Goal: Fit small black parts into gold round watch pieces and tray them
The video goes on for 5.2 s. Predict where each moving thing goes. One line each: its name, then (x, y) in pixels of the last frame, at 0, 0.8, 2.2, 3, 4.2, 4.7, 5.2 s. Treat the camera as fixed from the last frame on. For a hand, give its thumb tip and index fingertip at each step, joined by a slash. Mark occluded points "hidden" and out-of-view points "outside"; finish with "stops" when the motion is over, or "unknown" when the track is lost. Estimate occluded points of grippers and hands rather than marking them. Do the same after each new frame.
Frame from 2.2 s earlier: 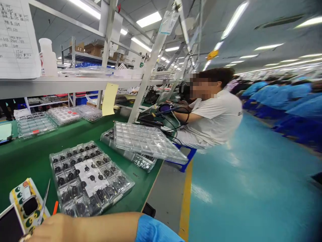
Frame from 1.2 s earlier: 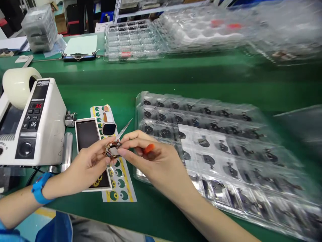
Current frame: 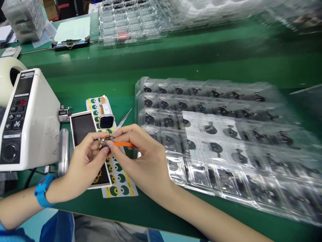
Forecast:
orange plastic pry stick: (123, 144) (127, 158) (124, 170) (144, 177) (162, 166) (144, 201) (146, 158)
gold round watch case: (105, 143) (106, 143) (102, 151) (97, 155) (108, 153) (105, 159) (111, 165)
left hand: (112, 148)/(111, 138) (102, 146)/(103, 149) (105, 155)/(107, 148) (111, 154)/(101, 152) (95, 173)/(107, 156) outside unknown
right hand: (113, 141)/(111, 149) (114, 146)/(112, 146) (107, 152)/(105, 152) (116, 152)/(110, 156) (114, 160)/(118, 173) (109, 174)/(112, 175) (126, 173)/(118, 170)

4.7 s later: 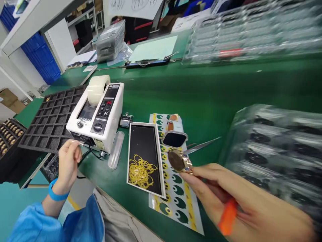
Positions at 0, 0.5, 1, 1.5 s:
orange plastic pry stick: (229, 215) (255, 168) (244, 159) (231, 160)
gold round watch case: (180, 161) (194, 162) (196, 157) (188, 157)
strip of clear tape: (78, 143) (166, 153) (195, 159) (188, 159)
left hand: (78, 141)/(78, 150) (148, 154)/(136, 169) (185, 157)/(164, 164) (180, 157)/(160, 164)
right hand: (183, 174)/(183, 179) (221, 165)/(197, 173) (222, 156)/(202, 169) (209, 155)/(198, 173)

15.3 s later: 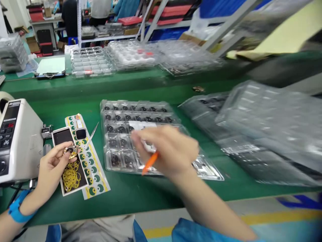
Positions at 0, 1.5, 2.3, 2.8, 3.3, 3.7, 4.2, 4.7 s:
orange plastic pry stick: hidden (96, 143) (94, 149) (87, 151) (93, 185) (93, 165) stops
gold round watch case: (71, 152) (76, 151) (78, 152) (74, 151) (74, 157) (76, 155) (77, 159) (76, 159)
left hand: (69, 151)/(70, 143) (76, 156)/(78, 143) (79, 155)/(79, 146) (80, 152)/(74, 150) (75, 156)/(74, 158) (82, 160)/(79, 151) (80, 162)/(83, 153) (80, 164)/(82, 154)

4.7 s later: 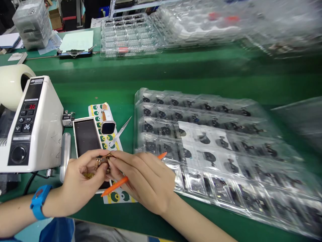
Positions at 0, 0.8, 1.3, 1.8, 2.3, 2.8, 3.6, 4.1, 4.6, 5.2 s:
orange plastic pry stick: (129, 177) (128, 178) (138, 190) (138, 165) hidden hidden (118, 178) (119, 178) (122, 173) (123, 193)
gold round watch case: (104, 160) (105, 160) (99, 164) (103, 156) hidden hidden (100, 189) (101, 189) (101, 179) (105, 218)
strip of clear tape: hidden hidden hidden hidden (7, 183) (37, 188) (99, 197) (101, 197) (100, 184) hidden
left hand: (108, 166)/(113, 155) (107, 165)/(110, 156) (115, 166)/(102, 164) (98, 156)/(109, 154) (26, 199)/(54, 183) (5, 216)/(18, 228) (97, 194)/(96, 211) (98, 189)/(98, 208) (83, 177)/(77, 190) (118, 237)/(111, 186)
right hand: (115, 165)/(110, 161) (112, 162)/(110, 162) (115, 165)/(112, 171) (109, 155)/(117, 175) unknown

